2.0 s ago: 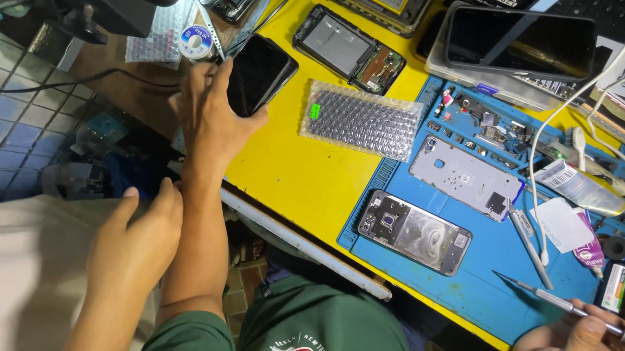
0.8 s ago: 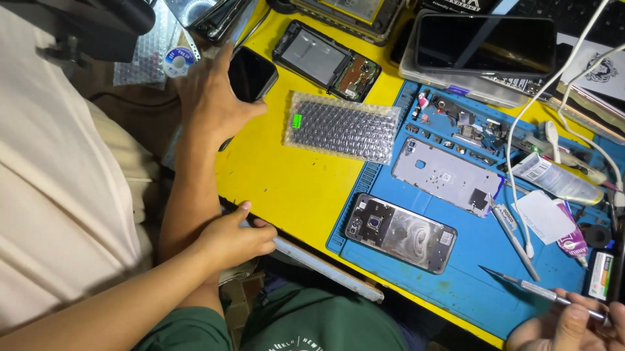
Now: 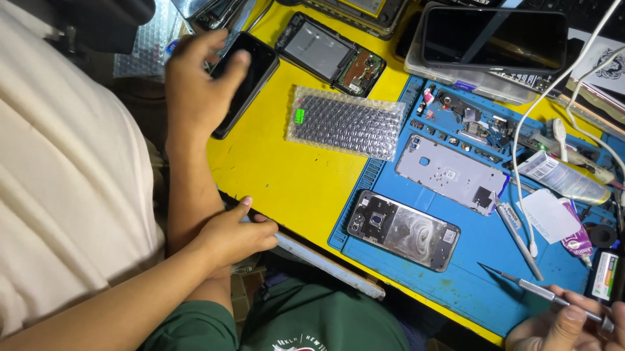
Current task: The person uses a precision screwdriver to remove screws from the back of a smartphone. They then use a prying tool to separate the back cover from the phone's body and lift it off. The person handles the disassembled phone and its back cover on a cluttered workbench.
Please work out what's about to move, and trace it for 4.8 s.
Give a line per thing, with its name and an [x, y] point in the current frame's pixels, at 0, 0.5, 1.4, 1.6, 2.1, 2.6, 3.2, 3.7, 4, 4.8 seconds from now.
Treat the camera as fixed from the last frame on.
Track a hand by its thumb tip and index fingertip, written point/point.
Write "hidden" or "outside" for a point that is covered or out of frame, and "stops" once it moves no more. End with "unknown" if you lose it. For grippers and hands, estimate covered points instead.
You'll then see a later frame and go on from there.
silver precision screwdriver: [542, 292] [539, 292] [506, 285] [500, 281] [499, 269] [508, 270] [489, 272] [500, 272] [498, 268] [490, 257]
left hand: [241, 58]/[225, 33] [242, 53]/[218, 28] [228, 204]/[232, 226] [221, 204]/[232, 226] [279, 261]/[271, 259] [363, 290]/[350, 299] [438, 218]/[441, 207] [433, 224]/[436, 209] stops
right hand: [582, 308]/[623, 307] [578, 301]/[597, 306] [511, 296]/[566, 297] [509, 293]/[558, 291] [491, 293]/[514, 271] [499, 315]/[531, 274] [472, 310]/[506, 287] [491, 290]/[531, 280] [510, 289]/[553, 269] [495, 288]/[514, 277]

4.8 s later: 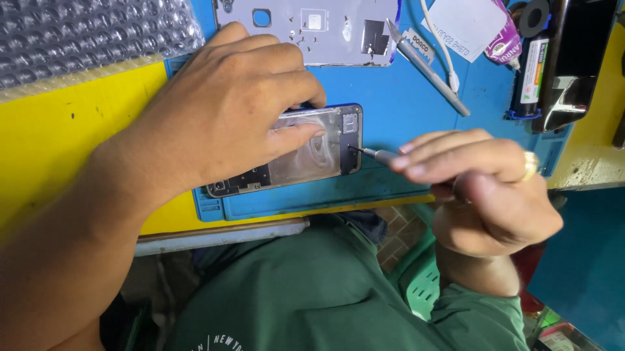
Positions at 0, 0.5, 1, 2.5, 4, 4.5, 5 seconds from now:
silver precision screwdriver: [400, 164] [397, 166] [408, 169] [394, 162] [434, 184] [473, 144] [430, 140]
blue-edged smartphone with back cover removed: [285, 157] [284, 157] [285, 156] [282, 159] [287, 163] [230, 152] [292, 169]
left hand: [314, 132]/[311, 107] [315, 134]/[311, 105] [313, 133]/[310, 109] [316, 135]/[312, 110] [348, 147]/[331, 162] [362, 146]/[346, 156] [295, 7]/[278, 25]
right hand: [417, 202]/[438, 193] [412, 212]/[430, 194] [414, 210]/[465, 184] [368, 181]/[423, 174] [451, 174]/[494, 184] [483, 144]/[529, 134] [416, 141]/[502, 112]

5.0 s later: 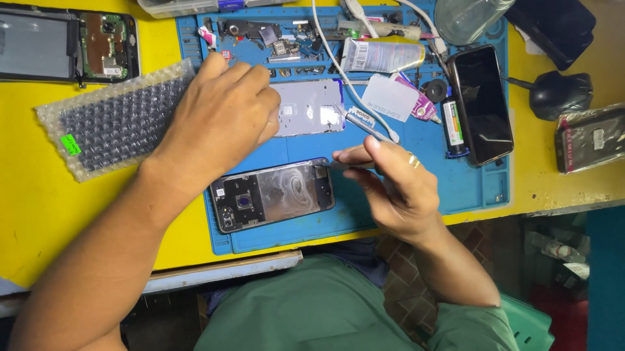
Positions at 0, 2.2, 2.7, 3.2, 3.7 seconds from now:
silver precision screwdriver: [350, 166] hidden hidden [436, 136] [370, 147]
right hand: [350, 171]/[372, 141] [353, 172]/[326, 151] [378, 175]/[360, 169] [398, 136]/[425, 102] [372, 141]/[390, 107]

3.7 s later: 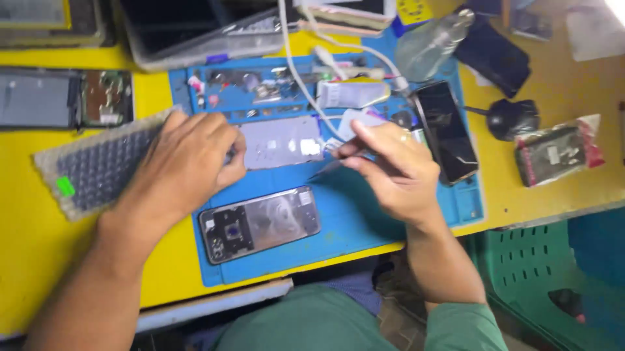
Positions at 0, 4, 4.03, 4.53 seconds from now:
silver precision screwdriver: [342, 162] [394, 171] [392, 180] [381, 177]
left hand: [242, 163]/[234, 156] [261, 127]/[258, 115] [253, 135]/[248, 123] [259, 144]/[245, 151]
right hand: [344, 157]/[354, 125] [379, 164]/[382, 143] [384, 171]/[383, 152] [375, 182]/[406, 149]

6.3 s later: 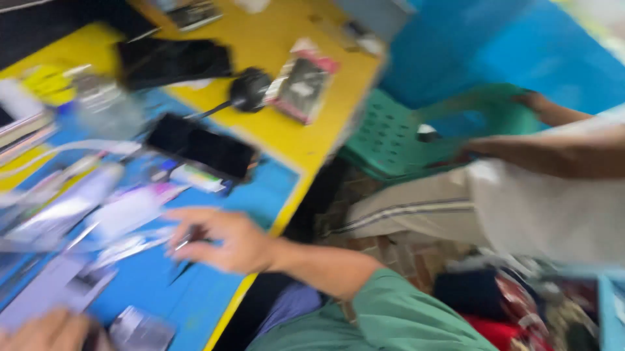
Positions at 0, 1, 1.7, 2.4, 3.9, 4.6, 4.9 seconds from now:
silver precision screwdriver: [190, 249] [185, 238] [183, 243] [178, 246] outside [143, 234] [143, 234]
blue-edged smartphone with back cover removed: [140, 331] outside outside outside outside [133, 341] [134, 332]
left hand: [86, 330]/[74, 330] [115, 337]/[120, 345] [145, 334]/[146, 339] [6, 325]/[1, 327] outside outside outside
right hand: [179, 251]/[170, 234] [180, 241]/[176, 196] [181, 245]/[174, 200] [176, 246]/[167, 206] outside [161, 313]/[119, 292] [170, 314]/[132, 310]

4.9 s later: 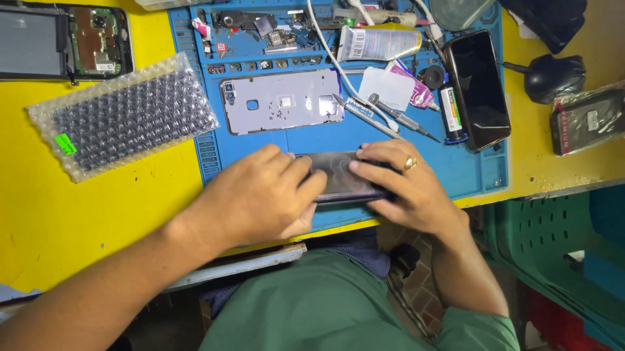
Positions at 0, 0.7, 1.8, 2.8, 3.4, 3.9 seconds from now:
blue-edged smartphone with back cover removed: [332, 178] [301, 102] hidden hidden [213, 39] [220, 44]
left hand: [310, 192]/[304, 186] [316, 101]/[306, 101] unknown
right hand: [364, 193]/[353, 165] [422, 31]/outside outside outside [275, 98]/[278, 91] [290, 114]/[287, 104]

